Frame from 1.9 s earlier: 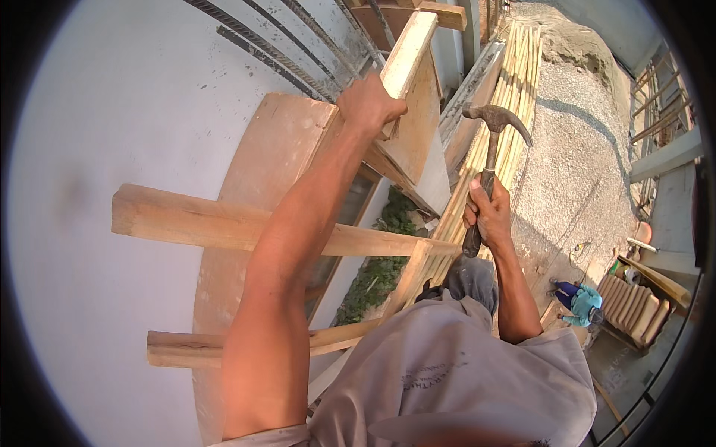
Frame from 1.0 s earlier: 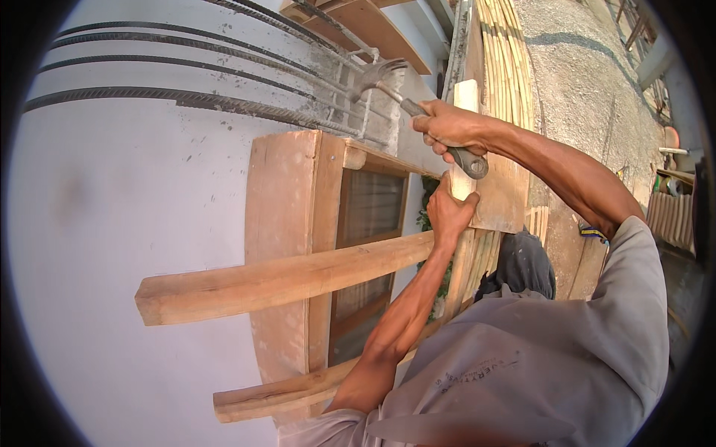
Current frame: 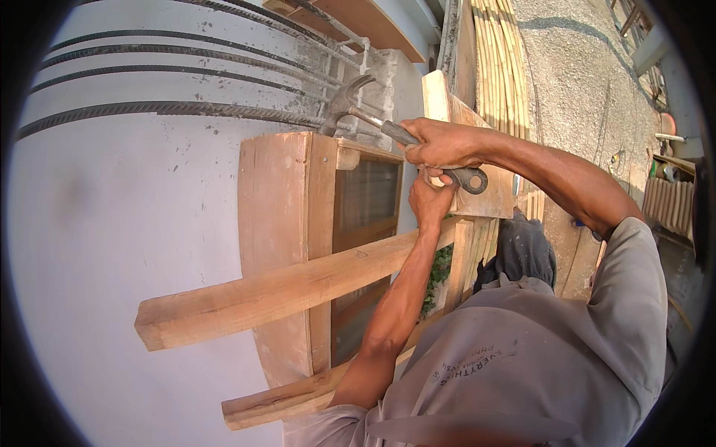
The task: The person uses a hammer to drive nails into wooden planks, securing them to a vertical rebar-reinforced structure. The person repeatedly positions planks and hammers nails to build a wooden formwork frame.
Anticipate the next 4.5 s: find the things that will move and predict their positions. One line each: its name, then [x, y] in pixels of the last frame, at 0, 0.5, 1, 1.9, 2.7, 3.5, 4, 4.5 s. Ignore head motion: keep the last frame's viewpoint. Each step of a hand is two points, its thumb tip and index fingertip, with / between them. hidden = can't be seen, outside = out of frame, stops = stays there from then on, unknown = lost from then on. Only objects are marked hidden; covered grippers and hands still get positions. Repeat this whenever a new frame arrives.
claw hammer with black grip: [393, 130] [407, 101] [431, 45] [490, 101] [429, 47] [395, 26] [452, 8] [492, 137]
plywood formwork panel with timber batten: [464, 162] [452, 168] [459, 151] [458, 144] [438, 139] [441, 153] [442, 148] [408, 81]
left hand: [455, 183]/[439, 171] [452, 184]/[434, 170] [454, 183]/[433, 171] [450, 180]/[430, 166] [433, 168]/[409, 150] [443, 173]/[420, 159] [436, 169]/[415, 152] [394, 85]/[372, 79]
right hand: [407, 154]/[410, 152] [422, 127]/[428, 129] [433, 70]/[435, 74] [483, 136]/[488, 128] [448, 62]/[472, 51] [408, 26]/[436, 3] [458, 26]/[494, 46] [476, 140]/[477, 145]

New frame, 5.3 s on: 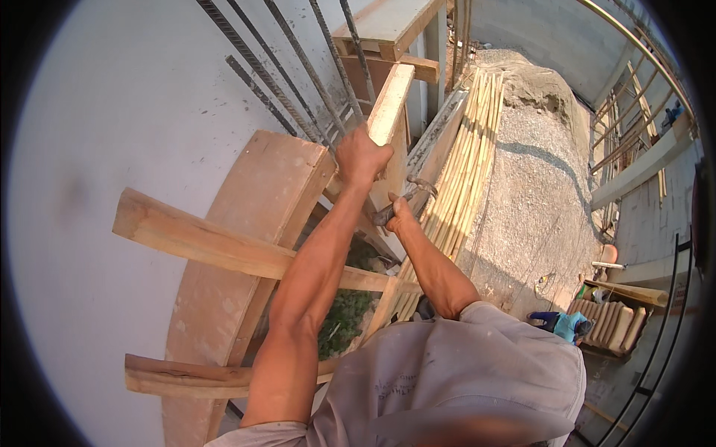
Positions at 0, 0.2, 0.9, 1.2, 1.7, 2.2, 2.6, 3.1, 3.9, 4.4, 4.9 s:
claw hammer with black grip: [405, 198] [402, 197] [399, 192] [393, 184] [395, 183] [407, 191] [408, 237] [390, 198] [389, 196] [396, 247] [410, 226]
plywood formwork panel with timber batten: [388, 140] [388, 139] [388, 137] [387, 139] [388, 139] [380, 157] stops
left hand: [385, 150]/[370, 130] [380, 147]/[367, 134] [381, 150]/[366, 130] [375, 156]/[353, 122] [377, 157]/[355, 120] [381, 154]/[358, 118] [381, 152]/[361, 118] [382, 151]/[363, 116] [380, 150]/[362, 116] [380, 147]/[370, 132] [380, 147]/[370, 132]
right hand: [391, 191]/[385, 197] [385, 188]/[381, 192] [380, 187]/[381, 189] [374, 183]/[377, 184] [372, 182]/[377, 180] [388, 194]/[387, 195] [407, 249]/[416, 247] [393, 209]/[415, 206] [392, 208]/[418, 205] [402, 255]/[416, 238] [409, 234]/[421, 231]

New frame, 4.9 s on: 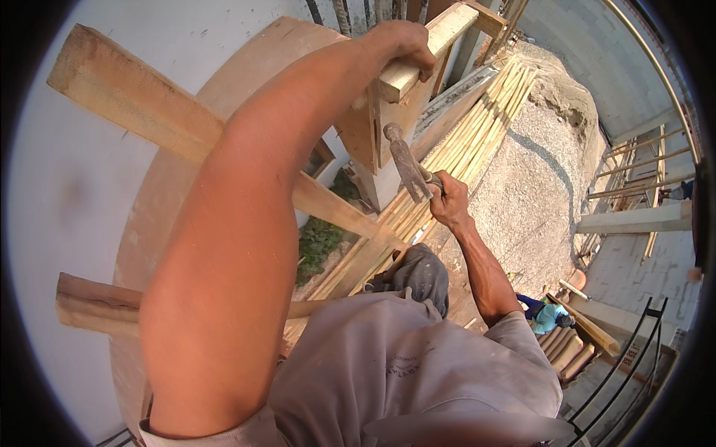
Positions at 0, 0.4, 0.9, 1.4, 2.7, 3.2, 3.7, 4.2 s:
claw hammer with black grip: [424, 175] [418, 142] [422, 187] [416, 125] [395, 158] [483, 122] [426, 115] [413, 120]
plywood formwork panel with timber batten: [414, 92] [415, 86] [414, 89] [415, 88] [420, 83] [434, 101] [438, 127] [446, 135]
left hand: [419, 78]/[410, 61] [415, 78]/[401, 56] [418, 78]/[403, 56] [420, 79]/[404, 59] [416, 72]/[399, 46] [444, 111]/[422, 92] [435, 165]/[420, 148] [434, 171]/[424, 151]
right hand: [421, 184]/[434, 185] [412, 147]/[398, 170] [414, 194]/[421, 192] [416, 137]/[447, 140] [399, 169]/[409, 175] [490, 134]/[473, 151] [439, 128]/[428, 141] [412, 132]/[415, 149]

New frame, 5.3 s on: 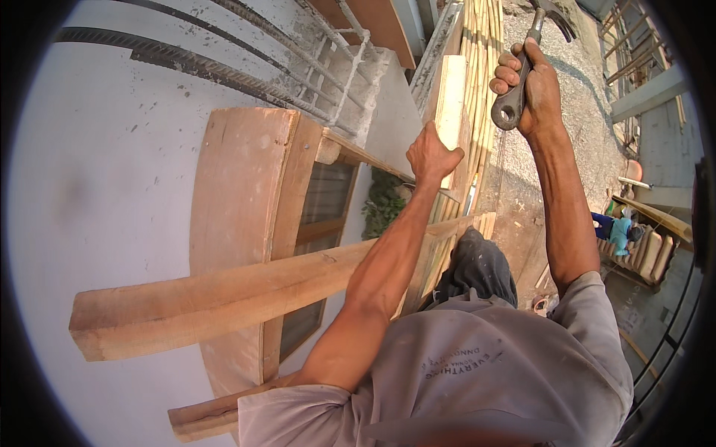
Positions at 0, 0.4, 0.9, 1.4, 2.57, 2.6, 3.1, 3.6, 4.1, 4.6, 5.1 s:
claw hammer with black grip: [533, 40] [405, 136] [554, 195] [528, 197] [474, 203] [468, 205] [415, 193] [416, 207] [447, 179] [453, 165] [475, 170]
plywood formwork panel with timber batten: [447, 125] [452, 118] [436, 92] [392, 82] [390, 100] [390, 97] stops
left hand: [456, 152]/[435, 136] [453, 156]/[435, 139] [425, 87]/[405, 59] [369, 74]/[344, 55] [378, 78]/[345, 55] [378, 78]/[343, 54] [385, 80]/[350, 51] [383, 78]/[357, 52] [383, 78]/[354, 51] [376, 76]/[345, 42] [378, 77]/[346, 40]
right hand: [528, 35]/[513, 44] [414, 149]/[426, 171] [547, 201]/[544, 214] [518, 205]/[516, 214] [473, 226]/[478, 224] [468, 228]/[473, 222] [427, 211]/[440, 198] [432, 218]/[446, 189] [448, 198]/[460, 192] [458, 185]/[429, 202] [478, 208]/[445, 205]

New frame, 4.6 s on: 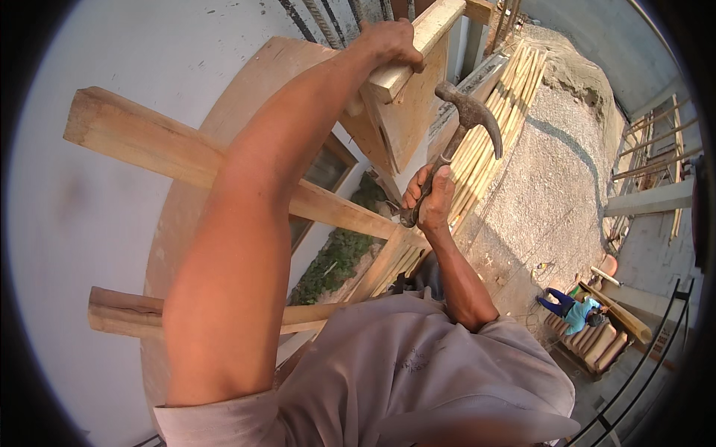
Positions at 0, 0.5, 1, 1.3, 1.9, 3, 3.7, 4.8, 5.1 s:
claw hammer with black grip: [449, 152] [465, 159] [480, 174] [422, 147] [431, 134] [456, 76] [459, 86] [459, 107] [416, 155]
plywood formwork panel with timber batten: [414, 87] [412, 88] [412, 88] [414, 79] [413, 86] [422, 69] [420, 66] [414, 73] [413, 77]
left hand: [412, 69]/[399, 37] [414, 70]/[400, 35] [415, 71]/[400, 37] [416, 72]/[397, 33] [428, 66]/[408, 51] [420, 57]/[412, 17] [413, 50]/[408, 21] stops
right hand: [449, 166]/[418, 178] [460, 186]/[432, 184] [472, 193]/[445, 190] [421, 158]/[411, 182] [422, 145]/[418, 161] [464, 73]/[445, 80] [463, 82]/[446, 85] [464, 106]/[445, 118] [420, 154]/[398, 165]

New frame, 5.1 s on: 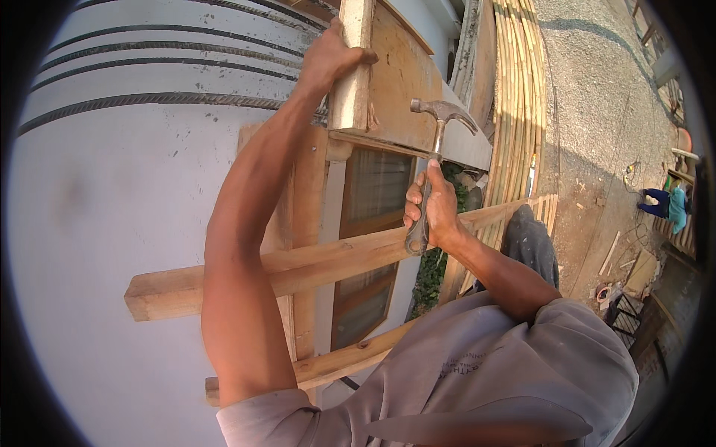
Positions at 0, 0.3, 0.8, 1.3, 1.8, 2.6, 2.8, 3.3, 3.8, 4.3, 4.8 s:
claw hammer with black grip: [433, 162] [430, 163] [440, 163] [467, 167] [413, 160] [482, 158] [501, 170] [511, 212] [529, 222] stops
left hand: [369, 58]/[347, 33] [372, 56]/[344, 27] [377, 56]/[342, 24] [375, 59]/[342, 25] [375, 59]/[339, 21] [372, 59]/[329, 21] [377, 59]/[331, 20] [379, 56]/[335, 22] [386, 41]/[343, 23] [375, 52]/[348, 28] [377, 53]/[343, 24]
right hand: [435, 159]/[420, 181] [432, 168]/[417, 192] [439, 179]/[439, 196] [440, 179]/[435, 191] [408, 175]/[417, 185] [474, 167]/[481, 182] [492, 188]/[494, 195] [510, 226]/[514, 231] [534, 228]/[528, 234] stops

